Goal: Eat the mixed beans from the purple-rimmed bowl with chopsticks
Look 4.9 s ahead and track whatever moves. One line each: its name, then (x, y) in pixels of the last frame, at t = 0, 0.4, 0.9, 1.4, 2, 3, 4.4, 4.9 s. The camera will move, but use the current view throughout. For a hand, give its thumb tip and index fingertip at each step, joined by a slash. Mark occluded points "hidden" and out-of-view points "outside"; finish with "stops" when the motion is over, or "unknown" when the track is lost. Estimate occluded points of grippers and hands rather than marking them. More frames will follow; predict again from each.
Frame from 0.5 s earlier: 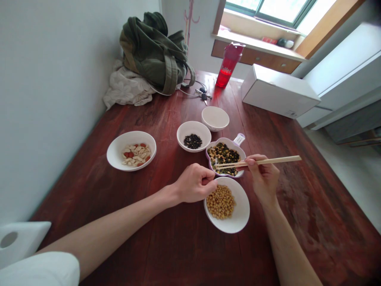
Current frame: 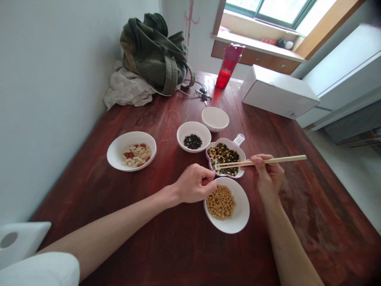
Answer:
right hand: (257, 158)/(254, 160) (263, 163)/(259, 167) (258, 156)/(257, 158) (255, 157)/(253, 160) (259, 157)/(257, 160) (258, 157)/(256, 159) (269, 155)/(266, 159) (263, 160)/(258, 163)

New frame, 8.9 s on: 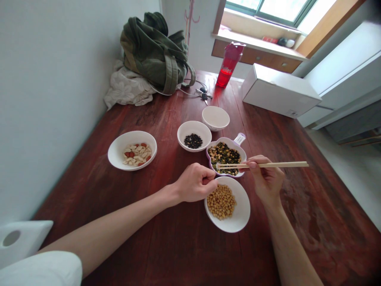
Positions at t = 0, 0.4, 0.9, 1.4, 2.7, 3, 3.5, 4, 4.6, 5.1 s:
right hand: (250, 162)/(246, 165) (252, 162)/(248, 164) (253, 162)/(249, 164) (252, 162)/(248, 165) (253, 162)/(249, 164) (252, 161)/(248, 163) (257, 160)/(253, 161) (249, 162)/(245, 162) (250, 161)/(246, 163) (255, 159)/(252, 162)

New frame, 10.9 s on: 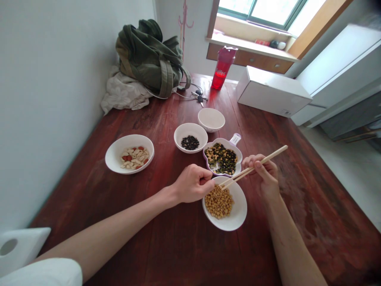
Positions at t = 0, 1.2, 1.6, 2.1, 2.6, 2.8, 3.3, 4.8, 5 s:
right hand: (256, 162)/(252, 167) (241, 163)/(237, 164) (241, 163)/(237, 165) (239, 163)/(236, 165) (248, 158)/(244, 160) (245, 159)/(242, 162) (250, 159)/(246, 162) stops

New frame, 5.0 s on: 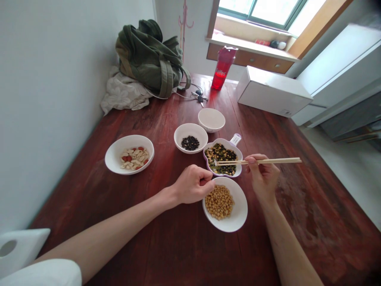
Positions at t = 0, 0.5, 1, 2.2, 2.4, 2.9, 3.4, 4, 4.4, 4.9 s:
right hand: (249, 158)/(246, 162) (250, 160)/(247, 162) (249, 160)/(246, 163) (261, 156)/(257, 159) (251, 157)/(247, 158) (244, 160)/(240, 161) (243, 160)/(240, 162) (246, 159)/(243, 161) stops

